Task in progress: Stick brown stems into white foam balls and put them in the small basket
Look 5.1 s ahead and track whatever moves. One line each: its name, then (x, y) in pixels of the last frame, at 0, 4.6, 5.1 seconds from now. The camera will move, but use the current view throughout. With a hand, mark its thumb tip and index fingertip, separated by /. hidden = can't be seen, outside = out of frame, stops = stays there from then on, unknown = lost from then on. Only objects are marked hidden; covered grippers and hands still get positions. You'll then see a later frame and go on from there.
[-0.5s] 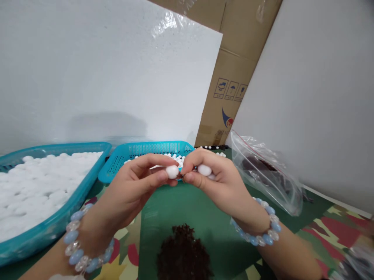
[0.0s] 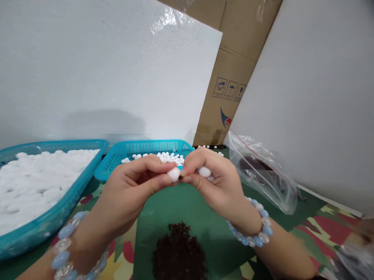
handful of white foam balls: (205, 172) (172, 203) (171, 204)
right hand: (181, 170)/(186, 184) (161, 225)/(164, 223) (154, 206)/(161, 204)

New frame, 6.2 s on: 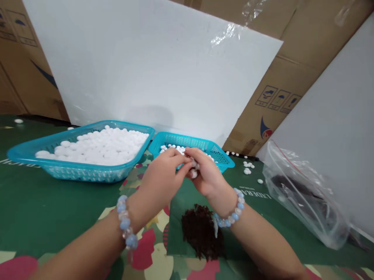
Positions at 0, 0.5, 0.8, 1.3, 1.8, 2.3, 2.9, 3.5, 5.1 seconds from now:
handful of white foam balls: (193, 169) (210, 201) (206, 217) (213, 195) (221, 158) (226, 155) (225, 157) (231, 159) (225, 164)
white foam ball: hidden hidden hidden hidden (186, 147) (198, 142) (199, 143) (201, 148) (206, 155)
right hand: (185, 148)/(189, 157) (206, 214)/(200, 218) (202, 220)/(203, 221) (201, 203)/(204, 206) (213, 145)/(214, 153) (214, 153)/(220, 147) (210, 154)/(212, 153) (209, 158)/(214, 163) (210, 155)/(199, 151)

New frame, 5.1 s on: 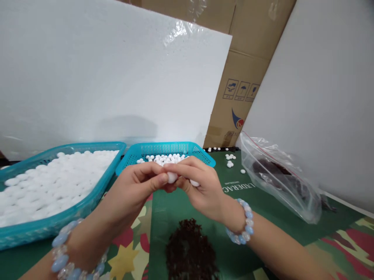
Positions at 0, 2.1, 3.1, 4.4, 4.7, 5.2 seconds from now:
white foam ball: hidden hidden (147, 178) (163, 185) (165, 188) (173, 195)
small brown stem: hidden hidden (186, 229) (174, 186) (178, 197) (185, 195)
left hand: (174, 173)/(173, 180) (47, 170)/(39, 168) (151, 179)/(155, 173) (167, 188)/(171, 175) (170, 196)/(169, 175) (176, 199)/(179, 189)
right hand: (177, 174)/(161, 174) (185, 236)/(183, 245) (187, 221)/(183, 230) (178, 191)/(179, 187) (182, 198)/(177, 203) (186, 199)/(191, 205)

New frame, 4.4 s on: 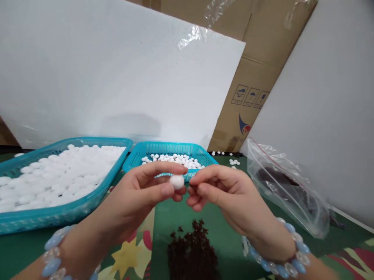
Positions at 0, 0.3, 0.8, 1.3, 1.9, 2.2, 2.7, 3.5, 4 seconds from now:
white foam ball: (177, 182) (179, 185) (188, 193) (188, 196) (189, 199) (194, 216) (198, 215) (198, 205) (196, 203)
small brown stem: (189, 184) (193, 195) (200, 194) (201, 199) (201, 206) (206, 213) (210, 211) (211, 218) (210, 216)
left hand: (181, 186)/(185, 174) (183, 194)/(183, 173) (189, 197)/(195, 187) (189, 199)/(194, 187) (190, 204)/(199, 196) (195, 227)/(208, 216) (194, 224)/(221, 222) (192, 206)/(215, 198) (192, 210)/(216, 198)
right hand: (192, 189)/(195, 185) (195, 197)/(194, 200) (200, 198)/(208, 204) (200, 199)/(208, 205) (200, 203)/(206, 207) (201, 203)/(209, 221) (212, 208)/(210, 221) (215, 213)/(219, 232) (213, 216)/(224, 237)

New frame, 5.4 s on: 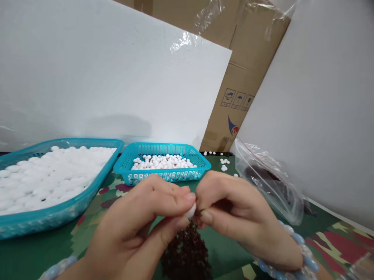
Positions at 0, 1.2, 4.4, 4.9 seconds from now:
left hand: (181, 213)/(206, 210) (183, 219)/(203, 214) (69, 193)/(66, 199) (60, 191)/(58, 195)
right hand: (196, 212)/(204, 232) (191, 202)/(202, 220) (178, 233)/(177, 237) (177, 216)/(168, 230)

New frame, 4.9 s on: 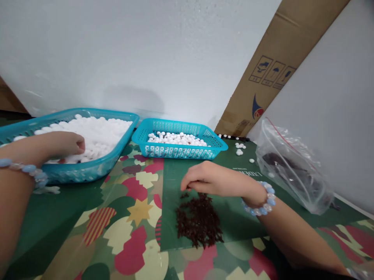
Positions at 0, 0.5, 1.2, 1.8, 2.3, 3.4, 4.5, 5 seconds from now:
white foam ball: hidden (206, 173) (220, 154) (225, 157) (231, 155) hidden (229, 156) (224, 157)
handful of white foam balls: hidden hidden (179, 149) (185, 155) (190, 150) (180, 147) (180, 145) (176, 148)
small brown stem: (188, 189) (188, 183) (194, 153) (198, 158) (207, 151) (194, 153) (203, 150) (197, 150)
right hand: (191, 185)/(182, 196) (190, 184)/(188, 187) (194, 156)/(198, 155) (196, 158)/(204, 161) (212, 153)/(218, 159) (197, 154)/(197, 159) (206, 149)/(205, 154) (201, 149)/(200, 157)

